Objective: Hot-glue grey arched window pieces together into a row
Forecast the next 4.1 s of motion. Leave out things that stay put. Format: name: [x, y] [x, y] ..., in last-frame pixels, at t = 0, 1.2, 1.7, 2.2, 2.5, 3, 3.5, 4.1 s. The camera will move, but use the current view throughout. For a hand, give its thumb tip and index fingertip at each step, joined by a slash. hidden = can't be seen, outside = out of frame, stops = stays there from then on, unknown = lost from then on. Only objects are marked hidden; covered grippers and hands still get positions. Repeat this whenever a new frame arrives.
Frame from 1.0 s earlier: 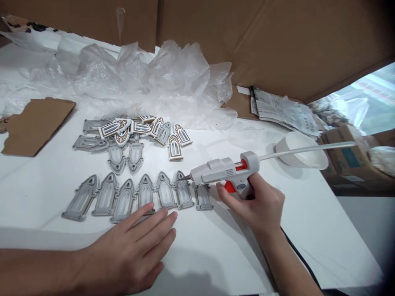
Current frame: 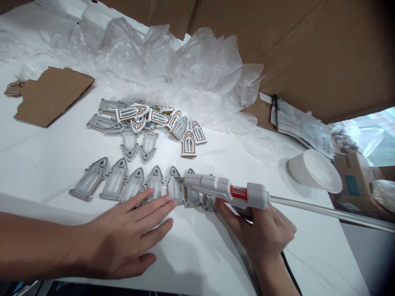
white hot glue gun with red trigger: [231, 193] [234, 192] [240, 191] [236, 197] [233, 196] [232, 195] stops
right hand: [220, 196]/[241, 203] [221, 194]/[243, 197] [226, 193]/[249, 206] [230, 199]/[252, 215] [230, 198]/[252, 217] [229, 198]/[251, 216] [229, 198]/[252, 217] [223, 198]/[248, 212]

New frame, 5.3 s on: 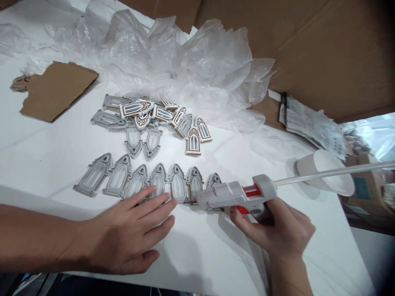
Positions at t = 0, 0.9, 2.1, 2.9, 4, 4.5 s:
white hot glue gun with red trigger: [239, 195] [224, 190] [219, 193] [216, 200] [221, 197] [228, 198]
left hand: [160, 248]/[172, 219] [134, 247]/[152, 219] [135, 252]/[158, 224] [137, 250]/[157, 222] [137, 248]/[155, 222] [134, 242]/[149, 221]
right hand: [236, 199]/[265, 220] [214, 192]/[239, 207] [209, 195]/[231, 204] [204, 195]/[222, 203] [208, 195]/[229, 201] [213, 197]/[238, 210]

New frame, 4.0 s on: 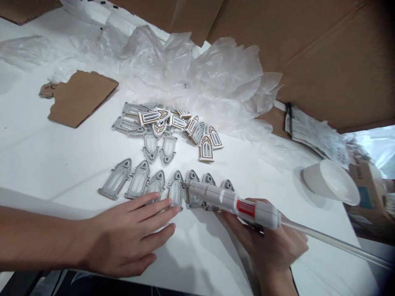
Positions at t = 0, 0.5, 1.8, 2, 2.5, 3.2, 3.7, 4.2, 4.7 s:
white hot glue gun with red trigger: [236, 205] [243, 206] [236, 207] [236, 207] [235, 206] [235, 207] [247, 198] [230, 197] [219, 200]
grey arched window piece: [156, 187] [156, 187] [156, 187] [156, 187] [156, 187] [156, 187] [154, 192] [151, 195] [149, 191]
left hand: [158, 253]/[173, 228] [155, 247]/[169, 227] [154, 248]/[165, 228] [154, 247]/[165, 227] [154, 247]/[166, 226] [153, 247]/[165, 227] [142, 209]/[147, 216] [120, 203]/[133, 215] [106, 216]/[122, 218]
right hand: [223, 202]/[245, 209] [228, 204]/[253, 218] [226, 205]/[247, 220] [226, 206]/[246, 218] [226, 206]/[249, 221] [230, 207]/[253, 224] [234, 200]/[261, 226] [222, 199]/[240, 221] [208, 200]/[231, 224]

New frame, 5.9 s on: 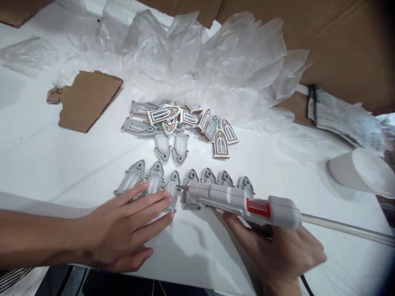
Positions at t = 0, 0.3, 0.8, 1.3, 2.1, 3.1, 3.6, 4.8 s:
white hot glue gun with red trigger: [246, 205] [242, 205] [240, 203] [237, 204] [237, 211] [237, 208] [247, 208] [235, 210]
left hand: [153, 244]/[171, 217] [154, 246]/[171, 221] [155, 248]/[171, 223] [154, 246]/[170, 226] [153, 244]/[169, 229] [152, 248]/[166, 228] stops
right hand: [227, 201]/[251, 206] [227, 202]/[249, 207] [224, 202]/[250, 209] [222, 201]/[246, 210] [223, 198]/[242, 211] [221, 198]/[241, 209] [226, 203]/[248, 207] [229, 205]/[239, 206]

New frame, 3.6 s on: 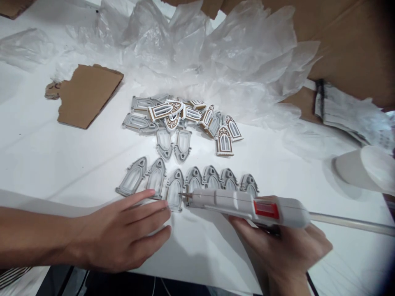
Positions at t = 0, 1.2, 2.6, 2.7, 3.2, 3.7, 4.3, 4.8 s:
white hot glue gun with red trigger: [252, 206] [239, 208] [250, 200] [252, 199] [258, 200] [232, 200] [213, 201] [214, 204]
left hand: [153, 242]/[168, 231] [155, 243]/[168, 229] [151, 244]/[165, 229] [148, 236]/[161, 221] [147, 230]/[157, 210] [140, 228]/[154, 209] [142, 228]/[156, 218] [141, 231]/[156, 220]
right hand: [229, 201]/[253, 206] [233, 203]/[244, 205] [239, 200]/[267, 223] [239, 199]/[270, 225] [242, 198]/[271, 230] [219, 195]/[238, 213] [207, 195]/[218, 203] [216, 194]/[218, 205]

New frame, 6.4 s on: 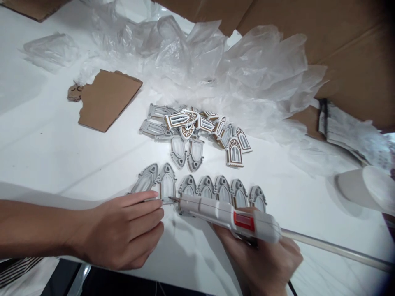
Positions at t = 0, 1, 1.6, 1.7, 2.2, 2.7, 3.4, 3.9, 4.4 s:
white hot glue gun with red trigger: [232, 217] [232, 215] [236, 215] [238, 215] [239, 214] [245, 214] [246, 213] [245, 214] [226, 216]
grey arched window piece: [144, 182] [144, 182] [144, 182] [144, 182] [144, 182] [145, 181] [165, 198] stops
grey arched window piece: [167, 184] [167, 184] [169, 184] [169, 184] [169, 185] [169, 187] [182, 188] stops
left hand: [154, 236]/[160, 229] [154, 235]/[161, 227] [154, 236]/[160, 229] [155, 236]/[159, 228] [156, 237]/[155, 233] [150, 220]/[147, 215] [150, 239]/[158, 230] [152, 234]/[159, 224] [150, 250]/[160, 240]
right hand: [220, 210]/[238, 221] [220, 211]/[236, 214] [223, 211]/[243, 218] [225, 211]/[245, 221] [231, 211]/[251, 233] [239, 213]/[257, 239] [237, 212]/[250, 228] [234, 211]/[247, 225] [219, 211]/[231, 218]

